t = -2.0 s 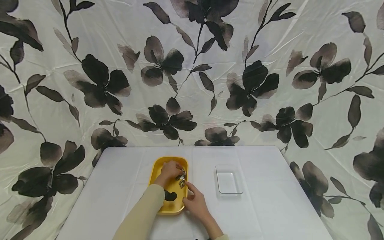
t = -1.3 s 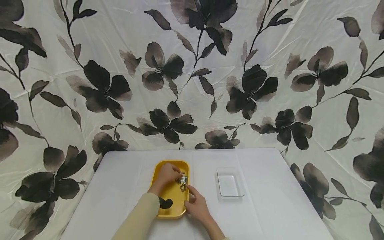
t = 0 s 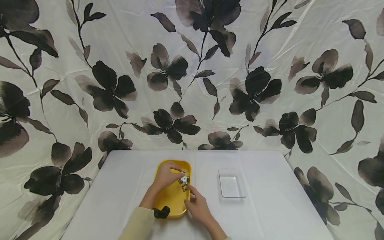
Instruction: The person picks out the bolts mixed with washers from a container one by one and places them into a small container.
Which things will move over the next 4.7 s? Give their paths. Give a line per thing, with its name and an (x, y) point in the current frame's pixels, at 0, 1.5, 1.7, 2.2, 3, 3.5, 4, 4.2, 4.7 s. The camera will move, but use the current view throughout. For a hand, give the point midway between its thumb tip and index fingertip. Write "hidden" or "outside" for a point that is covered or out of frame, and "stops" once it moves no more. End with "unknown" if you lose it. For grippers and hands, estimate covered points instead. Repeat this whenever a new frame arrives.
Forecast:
short silver bolt: (184, 173) (209, 168) (213, 169) (220, 171) (229, 174) (234, 172) (224, 184) stops
left hand: (178, 172) (200, 168) (204, 169) (211, 171) (220, 174) (224, 173) (228, 174) (228, 174) (220, 172)
right hand: (181, 191) (233, 172) (237, 172) (237, 177) (236, 181) stops

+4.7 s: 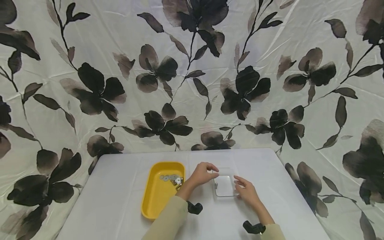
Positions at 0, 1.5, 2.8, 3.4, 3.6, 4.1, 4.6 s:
left hand: (213, 172) (176, 168) (166, 179) stops
right hand: (229, 180) (184, 180) (175, 189) stops

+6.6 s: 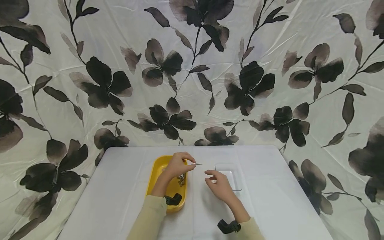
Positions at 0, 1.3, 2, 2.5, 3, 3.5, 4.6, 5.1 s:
long silver bolt: (199, 164) (218, 168) (226, 172) (229, 173) (230, 177) (222, 184) stops
left hand: (190, 163) (209, 166) (216, 171) (220, 172) (223, 173) (220, 175) (196, 172) (182, 170)
right hand: (199, 175) (231, 175) (233, 179) (232, 180) (232, 179) (231, 180) (218, 172) (199, 176)

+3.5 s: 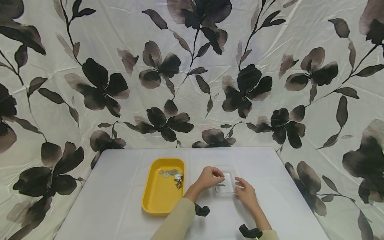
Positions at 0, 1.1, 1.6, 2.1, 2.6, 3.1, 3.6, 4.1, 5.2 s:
short dark metal bolt: hidden hidden hidden hidden hidden hidden hidden (176, 180) (182, 168)
left hand: (218, 177) (194, 174) (179, 172) (173, 172) (171, 172) (171, 177) (170, 180) (170, 180) (176, 168)
right hand: (229, 182) (216, 174) (197, 178) (182, 182) (177, 188) (176, 190) (175, 190) (175, 190) (186, 180)

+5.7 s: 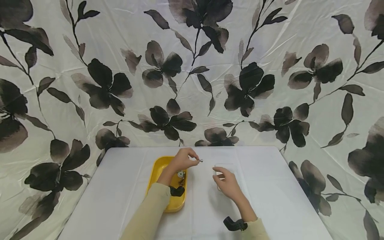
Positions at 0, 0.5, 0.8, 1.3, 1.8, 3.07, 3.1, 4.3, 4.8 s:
short dark metal bolt: (200, 161) (215, 163) (221, 165) (226, 169) (229, 171) (228, 180) (228, 180) hidden hidden
left hand: (194, 161) (208, 163) (213, 165) (218, 168) (221, 171) (221, 173) (220, 173) (211, 171) (198, 167)
right hand: (207, 171) (224, 168) (230, 169) (233, 173) (232, 177) (231, 180) (231, 180) (220, 169) (201, 171)

